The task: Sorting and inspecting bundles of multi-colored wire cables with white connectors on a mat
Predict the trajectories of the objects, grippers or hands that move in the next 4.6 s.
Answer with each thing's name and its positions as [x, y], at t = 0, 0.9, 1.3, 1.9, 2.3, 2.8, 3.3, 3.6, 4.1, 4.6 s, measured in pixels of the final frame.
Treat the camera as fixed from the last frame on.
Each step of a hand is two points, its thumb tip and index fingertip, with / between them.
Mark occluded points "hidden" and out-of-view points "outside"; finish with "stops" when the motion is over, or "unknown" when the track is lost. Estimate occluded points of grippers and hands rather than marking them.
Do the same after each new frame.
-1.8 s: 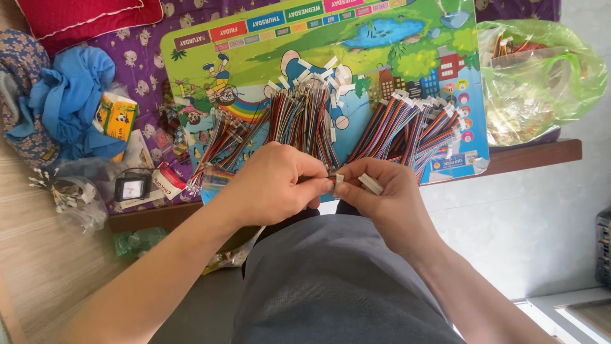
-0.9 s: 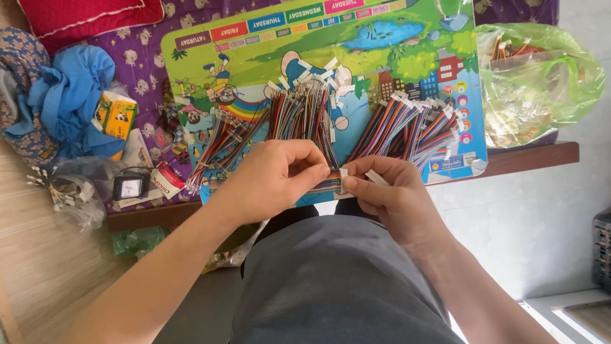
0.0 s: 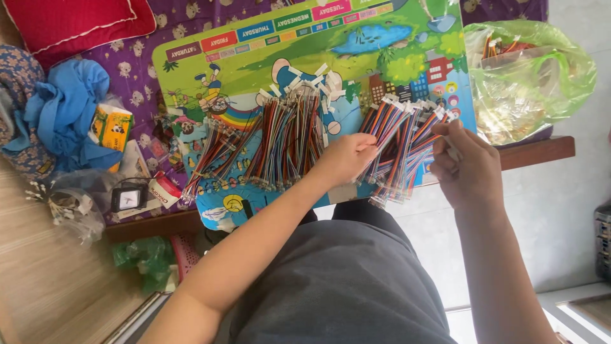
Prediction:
multi-colored ribbon cable: hidden [293, 142] [267, 132] [278, 156] [307, 204] [307, 208] [296, 208] [299, 193] [304, 181] [294, 174]
handful of white connectors: [453, 153] hidden hidden hidden hidden hidden hidden hidden [364, 197] [354, 185]
left hand: [378, 149]/[375, 139] [294, 173]/[299, 174] [306, 179]/[310, 180] [247, 103]/[266, 106] [340, 176]/[344, 182] [341, 176]/[345, 184] [337, 172]/[338, 177] [333, 170]/[336, 171] [325, 176]/[331, 175] [317, 172]/[325, 173]
right hand: [452, 120]/[433, 129] [295, 186]/[293, 204] [307, 199]/[312, 213] [314, 214]/[321, 230] [338, 144]/[320, 155] [326, 154]/[323, 166] [335, 139]/[326, 170] [337, 145]/[322, 156] [350, 157]/[332, 154] [357, 163]/[325, 146]

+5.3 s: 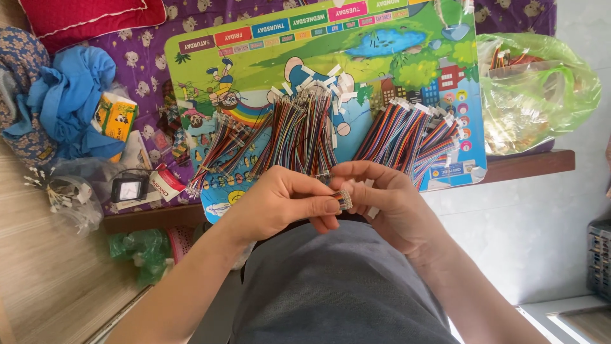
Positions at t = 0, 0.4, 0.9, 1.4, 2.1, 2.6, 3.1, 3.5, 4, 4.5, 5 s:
multi-colored ribbon cable: [310, 198] [308, 201] [296, 211] [301, 198] [305, 192] [308, 189] [310, 190] [312, 192] [310, 204] [308, 194] [305, 200]
handful of white connectors: [372, 210] hidden hidden hidden [382, 192] [381, 192] [380, 196] [383, 194] [378, 194] [374, 197] [372, 204]
left hand: [340, 208]/[343, 213] [342, 214]/[346, 216] [336, 208]/[337, 211] [335, 209]/[333, 214] [333, 206]/[333, 211] [330, 203]/[332, 211] [332, 201]/[334, 210] [335, 200]/[339, 212] [330, 195]/[333, 214] [334, 192]/[331, 207] [326, 204]/[323, 225]
right hand: [337, 190]/[332, 172] [344, 197]/[338, 193] [355, 201]/[347, 190] [349, 200]/[343, 191] [347, 201]/[342, 190] [345, 198]/[341, 187] [341, 193]/[341, 185] [340, 193]/[338, 185] [341, 198]/[339, 191] [338, 201]/[336, 194] [332, 204]/[331, 195]

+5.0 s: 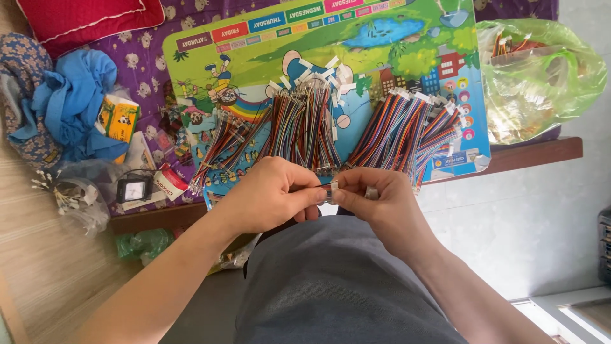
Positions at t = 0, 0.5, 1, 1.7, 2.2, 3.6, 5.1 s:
multi-colored ribbon cable: [304, 190] [303, 187] [304, 194] [312, 194] [313, 193] [380, 143] hidden
left hand: [324, 193]/[322, 214] [327, 188]/[318, 208] [316, 165]/[326, 173] [321, 176]/[327, 186] [320, 176]/[324, 188] [306, 152]/[303, 146] [267, 89]/[282, 86]
right hand: [331, 193]/[330, 185] [332, 187]/[332, 180] [337, 189]/[335, 183] [343, 187]/[339, 179] [340, 189]/[338, 179] [444, 123]/[432, 129] [323, 213]/[317, 220]

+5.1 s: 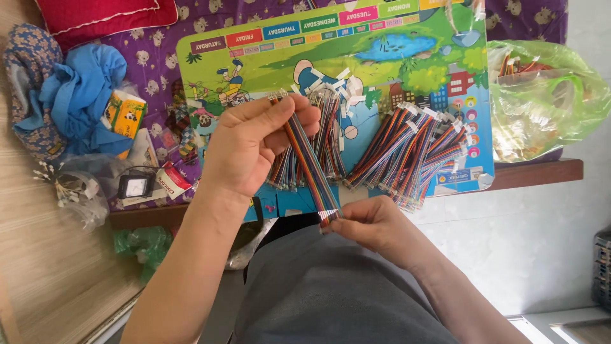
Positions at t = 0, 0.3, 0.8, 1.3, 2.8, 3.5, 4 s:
multi-colored ribbon cable: [305, 161] [325, 197] [335, 208] [329, 178] [317, 204] [298, 225] [299, 222]
left hand: [288, 103]/[303, 101] [356, 158]/[364, 163] [361, 183]/[357, 193] [355, 170]/[359, 172] [347, 212]/[351, 215] [352, 217]/[350, 222] [349, 213]/[347, 218]
right hand: [332, 225]/[326, 231] [367, 150]/[355, 182] [360, 151]/[341, 165] [364, 149]/[355, 152] [355, 193]/[348, 175] [371, 201]/[359, 189] [365, 205]/[356, 192]

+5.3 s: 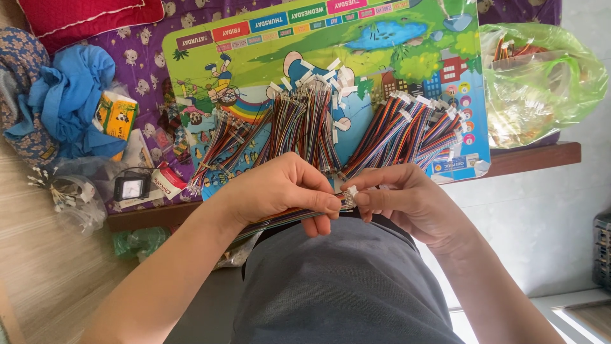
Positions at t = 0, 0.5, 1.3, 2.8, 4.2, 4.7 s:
multi-colored ribbon cable: [286, 217] [287, 218] [282, 217] [309, 196] [306, 192] [310, 188]
left hand: [339, 212]/[337, 218] [339, 211]/[338, 218] [336, 210]/[334, 219] [334, 207]/[335, 219] [331, 197]/[330, 220] [330, 189]/[324, 213]
right hand: [357, 203]/[346, 188] [359, 201]/[348, 188] [354, 202]/[345, 189] [340, 201]/[337, 191] [338, 199]/[338, 190] [337, 189]/[335, 183]

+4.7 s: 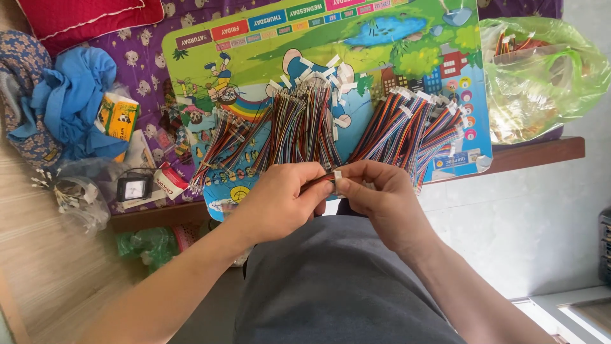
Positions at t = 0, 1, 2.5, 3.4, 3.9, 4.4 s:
multi-colored ribbon cable: [310, 183] [290, 187] hidden hidden hidden hidden
multi-colored ribbon cable: hidden hidden [311, 121] [322, 187] [320, 194] [321, 195]
left hand: [330, 184]/[324, 208] [337, 181]/[330, 187] [328, 164]/[333, 155] [345, 166]/[352, 161] [350, 171]/[354, 172] [353, 166]/[358, 175]
right hand: [337, 185]/[335, 179] [341, 177]/[337, 169] [311, 179]/[324, 203] [347, 126]/[343, 172] [349, 137]/[324, 149] [344, 138]/[329, 144]

